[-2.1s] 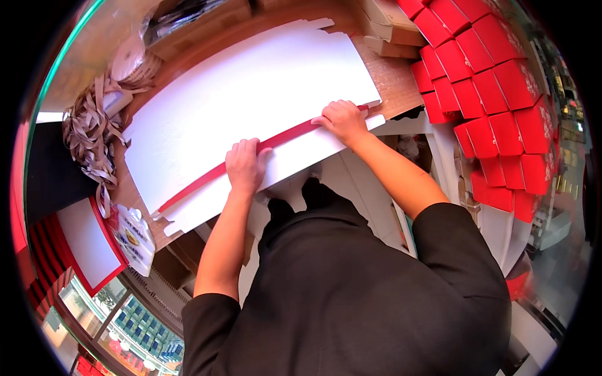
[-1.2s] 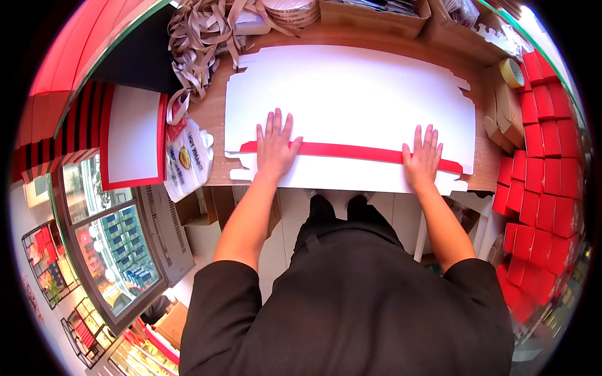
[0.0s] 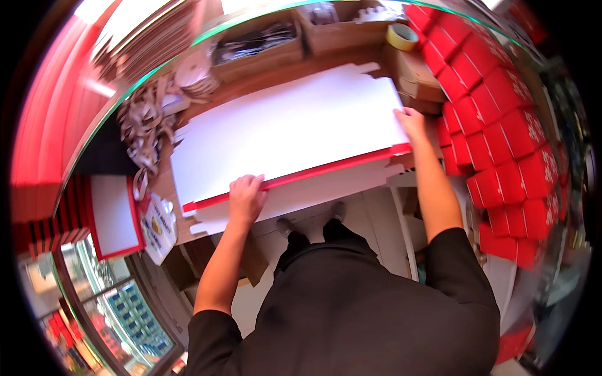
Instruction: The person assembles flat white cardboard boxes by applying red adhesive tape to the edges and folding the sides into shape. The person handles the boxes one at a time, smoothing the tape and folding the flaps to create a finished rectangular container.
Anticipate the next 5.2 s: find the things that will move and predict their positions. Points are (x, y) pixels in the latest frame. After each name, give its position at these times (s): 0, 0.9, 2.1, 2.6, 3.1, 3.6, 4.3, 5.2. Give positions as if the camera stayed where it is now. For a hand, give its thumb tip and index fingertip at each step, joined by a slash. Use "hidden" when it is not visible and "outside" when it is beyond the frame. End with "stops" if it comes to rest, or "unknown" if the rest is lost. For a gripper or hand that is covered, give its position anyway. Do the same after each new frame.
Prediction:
white cardboard box blank with red flaps: (287, 132) (224, 151) (220, 146) (220, 150) (217, 148) (213, 146) (202, 138) (245, 139)
left hand: (263, 193)/(262, 177) (299, 227)/(291, 211) (283, 204)/(281, 201) (278, 213)/(276, 209) (277, 190)/(272, 196) (274, 188)/(273, 197) (289, 176)/(285, 182) (256, 246)/(256, 241)
right hand: (396, 110)/(402, 109) (304, 204)/(302, 207) (295, 177)/(292, 175) (297, 172)/(295, 172) (286, 166)/(283, 156) (286, 155)/(296, 156) (284, 154)/(295, 153) (311, 157)/(307, 159)

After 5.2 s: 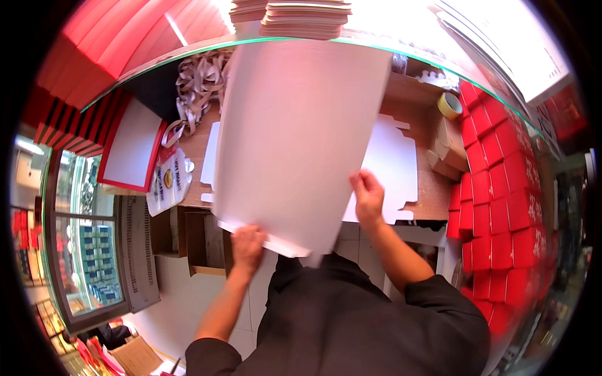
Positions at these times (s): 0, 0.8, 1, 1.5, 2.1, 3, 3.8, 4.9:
white cardboard box blank with red flaps: (296, 136) (305, 161) (302, 160) (309, 152) (315, 154) (318, 152) (305, 151) (303, 147)
left hand: (259, 236)/(261, 231) (253, 210)/(254, 196) (252, 206)/(254, 193) (255, 183)/(250, 184) (247, 186)/(243, 185) (268, 183)/(262, 188) (239, 190)/(237, 182) (260, 182)/(254, 182)
right hand: (349, 174)/(344, 175) (302, 216)/(300, 221) (304, 217)/(309, 208) (322, 196)/(324, 195) (357, 198)/(367, 192) (374, 193)/(377, 199) (382, 189)/(386, 194) (282, 186)/(284, 186)

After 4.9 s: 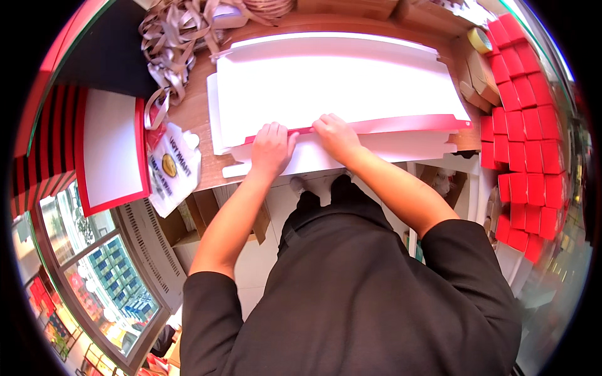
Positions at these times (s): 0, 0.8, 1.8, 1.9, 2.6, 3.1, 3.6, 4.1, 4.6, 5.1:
white cardboard box blank with red flaps: (334, 83) (356, 82) (369, 83) (363, 82) (333, 84) (330, 81) (325, 78) (322, 81) (320, 77) (327, 77)
left hand: (289, 134)/(281, 135) (333, 132)/(326, 128) (378, 130)/(371, 129) (345, 135)/(341, 130) (269, 150)/(261, 140) (275, 137)/(263, 139) (261, 136)/(254, 136) (292, 125)/(285, 121) (290, 119)/(276, 101) (318, 124)/(307, 102)
right hand: (316, 132)/(318, 132) (385, 133)/(390, 132) (416, 131)/(422, 131) (417, 132)/(424, 132) (298, 147)/(297, 140) (297, 134)/(300, 134) (298, 132)/(302, 132) (304, 123)/(309, 124) (307, 123)/(312, 123) (324, 125)/(326, 123)

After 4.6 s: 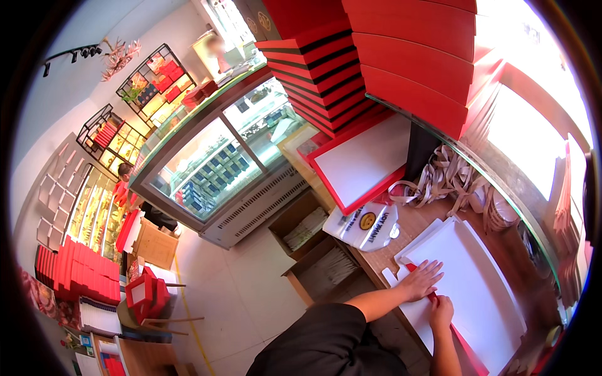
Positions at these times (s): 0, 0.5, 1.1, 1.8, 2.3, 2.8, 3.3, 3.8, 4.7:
white cardboard box blank with red flaps: (470, 287) (472, 291) (464, 295) (473, 315) (473, 313) (470, 308) (475, 302) stops
left hand: (435, 289)/(442, 272) (438, 307)/(450, 291) (431, 307)/(430, 298) (430, 301)/(425, 292) (430, 300)/(429, 290) (434, 306)/(445, 279) (429, 279)/(437, 259) (445, 298)/(454, 276) (443, 292)/(452, 272)
right hand: (436, 300)/(437, 303) (440, 312)/(442, 312) (446, 331)/(448, 333) (454, 351)/(456, 359) (460, 357)/(463, 364) (460, 353)/(480, 346) (439, 312)/(455, 300) (448, 313)/(463, 302) (472, 370)/(487, 366)

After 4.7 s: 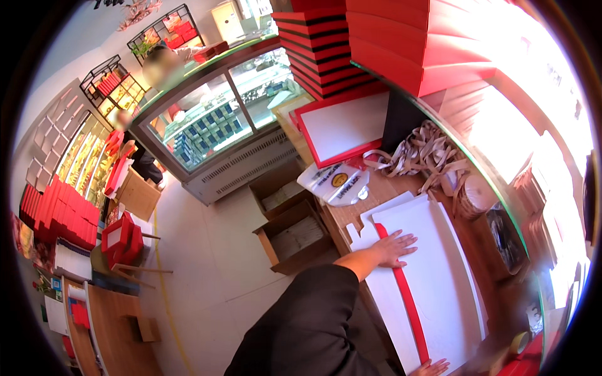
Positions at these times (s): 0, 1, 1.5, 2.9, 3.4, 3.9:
white cardboard box blank with red flaps: (435, 282) (426, 277) (453, 275) (430, 259) (449, 240) (446, 238)
left hand: (405, 266)/(416, 249) (389, 321)/(399, 321) (415, 290)/(428, 288) (373, 293)/(375, 292) (377, 298)/(379, 295) (390, 307)/(392, 301)
right hand: (429, 361)/(446, 360) outside/(462, 372) (399, 347)/(397, 345) (396, 313)/(397, 311) stops

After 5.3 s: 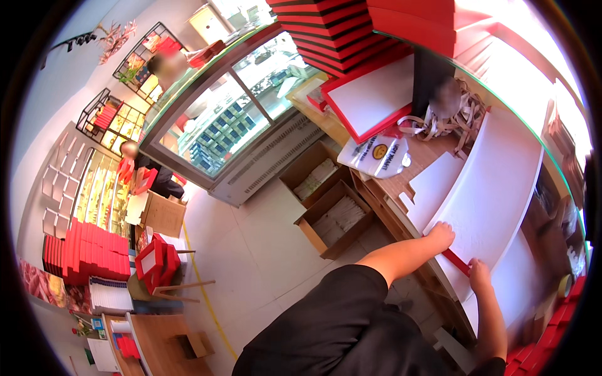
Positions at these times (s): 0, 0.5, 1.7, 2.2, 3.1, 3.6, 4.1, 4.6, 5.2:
white cardboard box blank with red flaps: (491, 193) (486, 200) (483, 207) (489, 209) (477, 205) (484, 214) (487, 209) (485, 208) (488, 202)
left hand: (447, 240)/(446, 238) (445, 255)/(441, 254) (444, 264)/(455, 257) (432, 250)/(441, 253) (425, 260)/(435, 264) (413, 233)/(421, 222) (424, 249)/(424, 246) (422, 254)/(421, 252) (427, 250)/(427, 251)
right hand: (473, 269)/(472, 268) (450, 258)/(454, 264) (467, 300)/(475, 290) (470, 284)/(477, 273) (448, 296)/(450, 286) (475, 306)/(474, 300) (475, 306)/(474, 304) (474, 297)/(474, 299) (474, 284)/(472, 276)

